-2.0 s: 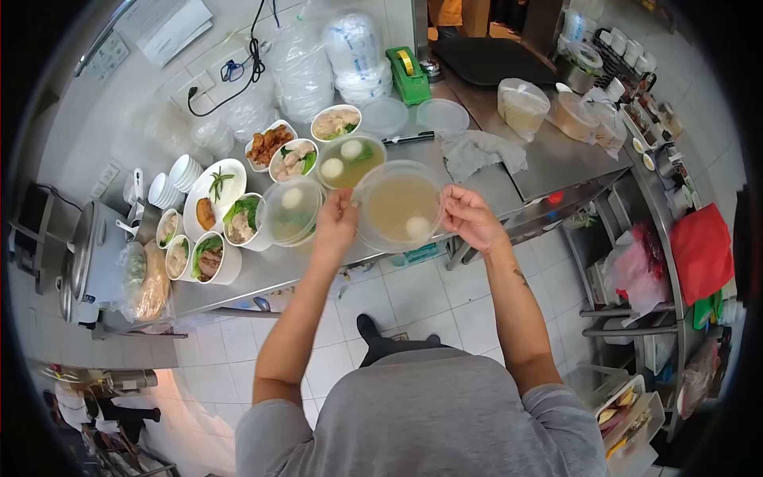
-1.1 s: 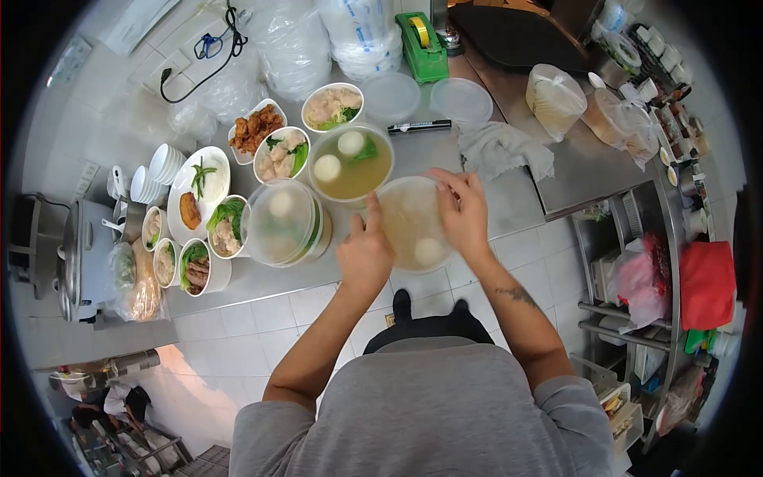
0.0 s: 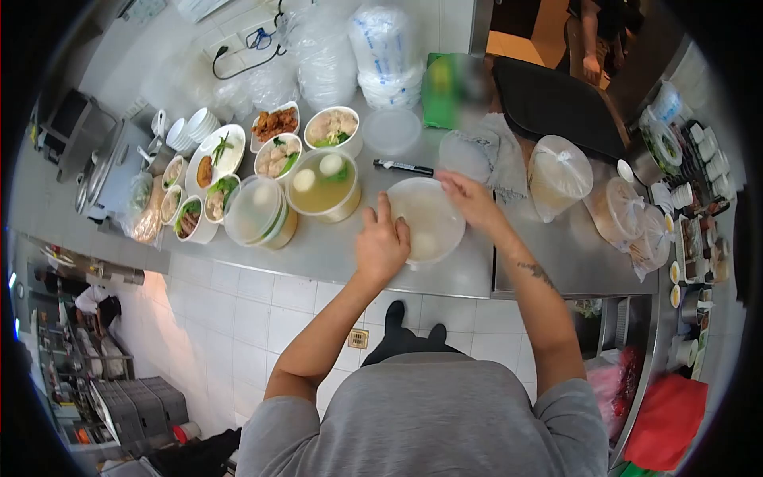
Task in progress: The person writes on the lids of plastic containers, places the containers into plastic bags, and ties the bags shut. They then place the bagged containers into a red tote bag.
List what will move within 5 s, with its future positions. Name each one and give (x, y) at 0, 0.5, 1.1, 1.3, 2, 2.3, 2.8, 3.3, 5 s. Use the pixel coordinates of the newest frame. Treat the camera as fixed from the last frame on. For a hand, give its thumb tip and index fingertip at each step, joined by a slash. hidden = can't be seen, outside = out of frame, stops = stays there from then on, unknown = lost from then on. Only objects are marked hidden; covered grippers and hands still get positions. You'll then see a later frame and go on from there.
plastic tub of brownish soup: (422, 222) (432, 210) (432, 210) (432, 210) (433, 224) (434, 223) (435, 223) (435, 223) (428, 227)
left hand: (401, 220)/(383, 192) (431, 86)/(425, 96) (421, 219)/(419, 217) (426, 213)/(425, 218) (401, 247)/(396, 245) (394, 234)/(403, 239) (418, 144)/(412, 148) (439, 118)/(439, 127) (421, 266)/(416, 259)
right hand: (445, 185)/(439, 179) (477, 145)/(464, 152) (442, 101)/(435, 103) (430, 115)/(426, 115) (457, 192)/(455, 183) (477, 196)/(459, 189) (493, 209)/(494, 194) (451, 90)/(434, 103) (419, 189)/(418, 182)

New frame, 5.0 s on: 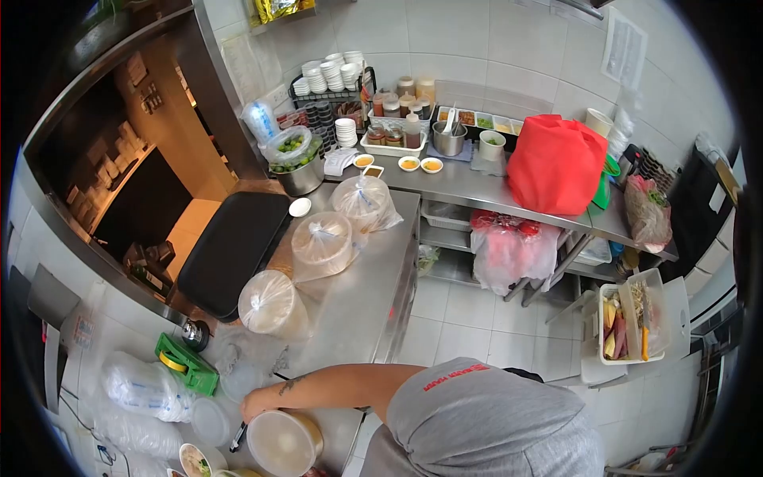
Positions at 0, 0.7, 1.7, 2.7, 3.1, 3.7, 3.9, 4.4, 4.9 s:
plastic tub of brownish soup: (288, 441) (289, 441) (282, 457) (285, 441) stops
black marker: (238, 436) (238, 436) (237, 453) (265, 465) (265, 456) (272, 453) (252, 455) (227, 424) (240, 443)
left hand: (310, 470)/(309, 466) (307, 470)/(303, 467) (199, 446)/(219, 451) (260, 459)/(254, 463) (255, 455)/(252, 456) (264, 452)/(258, 453) (228, 455)/(231, 456) (205, 429)/(213, 433) (294, 476)/(298, 473)
right hand: (261, 426)/(255, 424) (245, 409)/(261, 433) (252, 456)/(240, 441) (287, 421)/(307, 418) (291, 420)/(308, 419) (271, 399)/(277, 402) (251, 408)/(247, 405) (199, 414)/(212, 429) (228, 424)/(234, 428)

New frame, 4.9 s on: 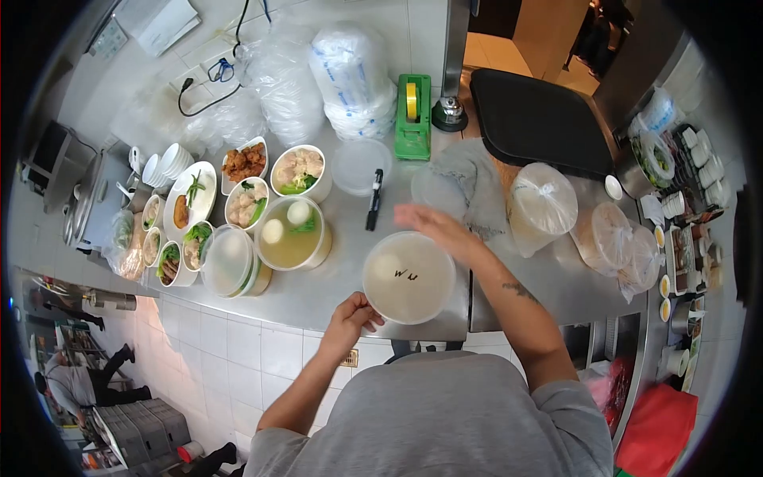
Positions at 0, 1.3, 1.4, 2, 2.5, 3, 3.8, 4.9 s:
plastic tub of brownish soup: (408, 278) (408, 278) (408, 278) (408, 278) (408, 278) (408, 278) (408, 283) (425, 279)
clear lid marked WU: (408, 277) (408, 277) (408, 277) (408, 277) (408, 277) (408, 277) (409, 279) (427, 277)
clear plastic bag: hidden (236, 41) (210, 94) (200, 274) (333, 401) (412, 388) (406, 375) (412, 343)
clear round plastic lid: (439, 192) (400, 210) (400, 210) (358, 159) stops
left hand: (370, 306)/(377, 309) (87, 84)/(90, 70) (44, 160)/(53, 134) (102, 204)/(109, 192) (299, 388)/(295, 371) (351, 385)/(359, 387) (391, 317)/(381, 299) (391, 316)/(397, 274)
right hand: (411, 214)/(398, 215) (403, 187)/(408, 178) (403, 184)/(407, 178) (335, 254)/(308, 187) (327, 404)/(306, 376) (457, 376)/(452, 370) (432, 339)/(431, 338) (453, 298)/(442, 278)

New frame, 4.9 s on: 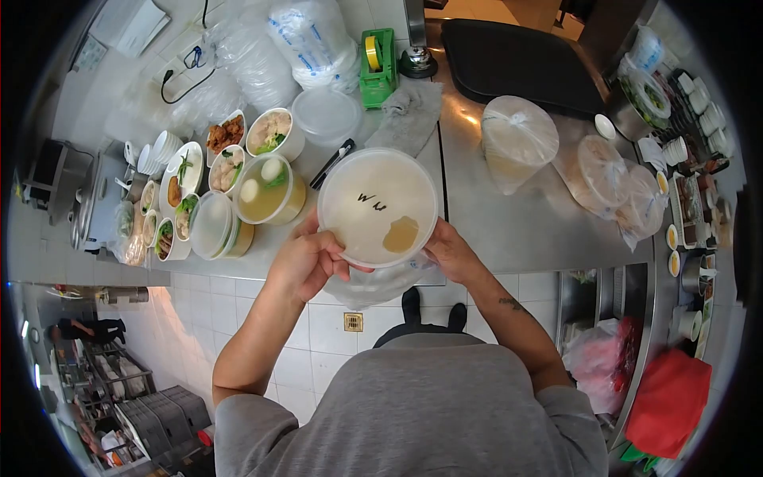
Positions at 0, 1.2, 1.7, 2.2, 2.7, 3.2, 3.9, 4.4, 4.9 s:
plastic tub of brownish soup: (378, 210) (394, 239) (396, 239) stops
clear lid marked WU: (378, 206) (394, 238) stops
clear plastic bag: (376, 283) (394, 255) (396, 253) (393, 256) (389, 242) (381, 241) (364, 260) (367, 250) (370, 244)
left hand: (336, 245)/(348, 206) (352, 254)/(358, 256) (347, 253)/(351, 247) (356, 265)/(359, 267) (338, 250)/(338, 256) (321, 241)/(311, 227) (272, 229)/(285, 217) (274, 202)/(284, 200) (268, 177)/(264, 174)
right hand: (415, 232)/(405, 212) (441, 237)/(438, 241) (430, 204)/(424, 205) (436, 246)/(430, 253) (415, 191)/(428, 202) (434, 223)/(434, 203) (415, 299)/(409, 210) (413, 295)/(415, 248) (360, 234)/(363, 217)

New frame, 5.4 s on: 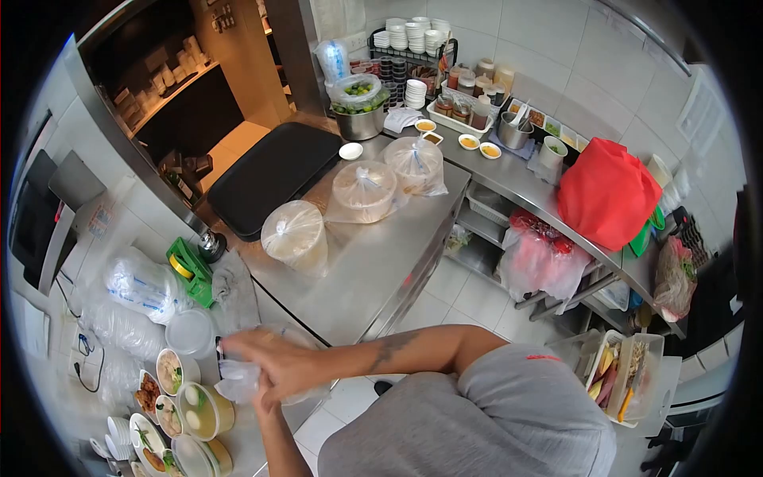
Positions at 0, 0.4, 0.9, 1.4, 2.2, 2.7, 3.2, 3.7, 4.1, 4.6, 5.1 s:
plastic tub of brownish soup: (292, 364) (292, 364) (292, 364) (292, 364) (292, 364) (292, 364) (292, 364) (292, 364) (283, 360) (288, 352) (297, 302)
clear lid marked WU: (278, 367) (278, 367) (278, 367) (278, 367) (278, 367) (278, 367) (278, 367) (278, 367) (273, 360) (283, 330) (293, 302)
clear plastic bag: (253, 377) (262, 363) (278, 370) (277, 365) (287, 362) (288, 362) (289, 362) (289, 361) (287, 358) (298, 355) (303, 301)
left hand: (247, 358)/(247, 347) (263, 357)/(251, 351) (254, 378)/(263, 384) (281, 388)/(287, 390) (262, 353)/(264, 352) (277, 362)/(270, 357) (276, 360)/(269, 358) (276, 362)/(276, 368) (273, 361)/(269, 359) (231, 387)/(232, 376) (172, 453)/(171, 452)
right hand: (264, 405)/(226, 346) (272, 374)/(260, 355) (279, 363)/(279, 345) (279, 360)/(275, 354) (276, 352)/(262, 348) (276, 352)/(274, 349) (273, 354)/(269, 351) (273, 355)/(268, 353) (282, 361)/(262, 355) (272, 351)/(265, 346) (283, 297)/(282, 288)

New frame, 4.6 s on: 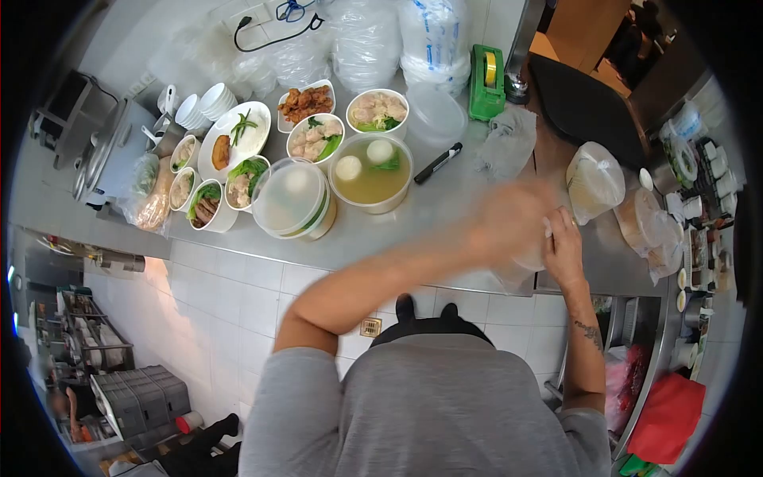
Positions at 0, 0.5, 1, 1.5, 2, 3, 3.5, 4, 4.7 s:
plastic tub of brownish soup: (528, 238) (569, 221) stops
clear lid marked WU: (548, 224) (572, 218) stops
clear plastic bag: (525, 248) (569, 224) stops
clear round plastic lid: (290, 198) (288, 197) (305, 183) (320, 181) (374, 167) (446, 220) (446, 221) (442, 218) (441, 217)
soup tub with two eggs and greens: (371, 173) (371, 173) (371, 173) (371, 173) (371, 173) (445, 224) (445, 225) (441, 220) (432, 217)
left hand: (525, 222)/(539, 217) (270, 168)/(269, 167) (279, 164)/(275, 163) (288, 153)/(286, 152) (338, 147)/(335, 141) (407, 199)/(418, 183) (413, 208)/(425, 181) (420, 216)/(423, 191) (152, 56)/(150, 53)
right hand: (543, 231)/(545, 222) (590, 214)/(594, 209) (442, 180)/(434, 173) (362, 170)/(360, 173) (403, 161)/(411, 159) (479, 214)/(482, 203) (474, 193)/(469, 181) (454, 225)/(467, 195) (176, 116)/(175, 110)

